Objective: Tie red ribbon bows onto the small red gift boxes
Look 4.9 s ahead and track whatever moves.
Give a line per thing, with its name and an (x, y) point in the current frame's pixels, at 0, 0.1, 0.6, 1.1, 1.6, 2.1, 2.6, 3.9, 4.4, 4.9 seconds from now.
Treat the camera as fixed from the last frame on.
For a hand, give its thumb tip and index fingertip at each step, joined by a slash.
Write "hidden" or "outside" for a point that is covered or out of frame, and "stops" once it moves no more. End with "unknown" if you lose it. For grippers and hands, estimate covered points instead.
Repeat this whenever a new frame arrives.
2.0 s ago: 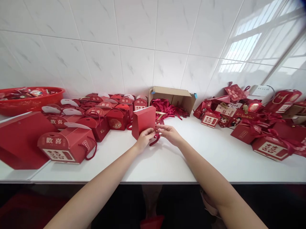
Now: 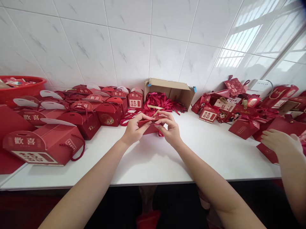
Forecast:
red satin ribbon: (159, 129) (159, 129) (159, 129) (159, 130) (156, 123) (162, 119) (143, 121) (149, 124) (148, 124) (149, 126)
left hand: (152, 122)/(151, 121) (151, 122)/(152, 121) (151, 121)/(152, 120) (158, 129)/(151, 120) (155, 128)/(147, 121) (150, 123)/(147, 121) (144, 116)/(136, 104) (150, 123)/(154, 119) (150, 125)/(153, 120) (148, 130)/(153, 125)
right hand: (156, 125)/(155, 125) (156, 124)/(155, 124) (156, 124)/(156, 124) (157, 124)/(160, 122) (157, 125)/(160, 125) (164, 120)/(168, 120) (151, 133)/(152, 134) (154, 130)/(155, 131) (155, 129)/(155, 130) (155, 129)/(156, 126)

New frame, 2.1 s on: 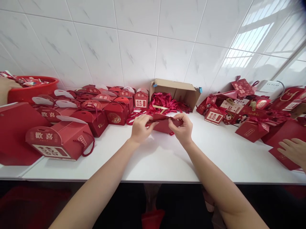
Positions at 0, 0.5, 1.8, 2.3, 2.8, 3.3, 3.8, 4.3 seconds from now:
plain red gift box: (162, 125) (157, 124) stops
red satin ribbon: (168, 119) (151, 120) (156, 123) (156, 123) (157, 125) (158, 127) (158, 125) (158, 121)
left hand: (157, 122)/(153, 120) (152, 115)/(144, 104) (158, 122)/(161, 118) (157, 124)/(160, 119) (155, 129)/(160, 124) (153, 131)/(161, 127) (156, 130)/(158, 121) (157, 125)/(153, 116)
right hand: (171, 120)/(174, 120) (158, 132)/(159, 133) (161, 129)/(162, 130) (162, 128)/(163, 129) (162, 128)/(163, 125) (163, 128)/(163, 123) (164, 127)/(162, 127) (163, 127)/(160, 123)

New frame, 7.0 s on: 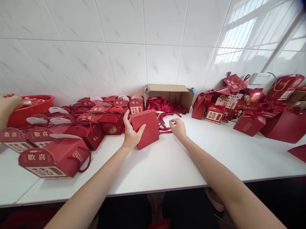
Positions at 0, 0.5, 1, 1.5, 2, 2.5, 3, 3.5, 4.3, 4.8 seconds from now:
plain red gift box: (146, 128) (143, 136) (143, 141) (142, 141) (148, 138) (149, 139) (149, 139) (149, 138) (152, 139) (149, 139)
red satin ribbon: (165, 130) (174, 130) (171, 131) (168, 132) (162, 143) (154, 149) (158, 143) (158, 146) (155, 141) (155, 140)
left hand: (146, 125)/(132, 111) (136, 127)/(133, 125) (141, 129)/(138, 123) (141, 129)/(138, 127) (148, 136)/(146, 127) (155, 147)/(150, 134) (146, 133)/(149, 131) (148, 142)/(151, 135) (156, 149)/(151, 137) (157, 153)/(151, 139)
right hand: (170, 122)/(168, 122) (156, 122)/(159, 121) unknown

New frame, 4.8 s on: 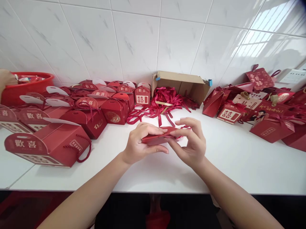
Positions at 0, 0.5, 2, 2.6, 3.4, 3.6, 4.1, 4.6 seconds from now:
plain red gift box: (160, 136) (159, 133) (167, 133) (165, 133) (164, 134) (164, 134) (164, 133) (159, 139)
red satin ribbon: (167, 137) (168, 136) (156, 140) (157, 140) (156, 143) (156, 143) (156, 142) (163, 140)
left hand: (169, 153)/(163, 136) (166, 137)/(152, 123) (156, 134)/(162, 131) (159, 138)/(165, 135) (159, 142)/(165, 138) (158, 142)/(165, 139) (158, 143)/(165, 139) (158, 142)/(163, 124)
right hand: (169, 136)/(171, 135) (165, 136)/(169, 137) (168, 141)/(170, 141) (168, 138)/(170, 138) (167, 139)/(164, 133) (166, 138)/(165, 134) (169, 136)/(167, 137) (171, 136)/(169, 135)

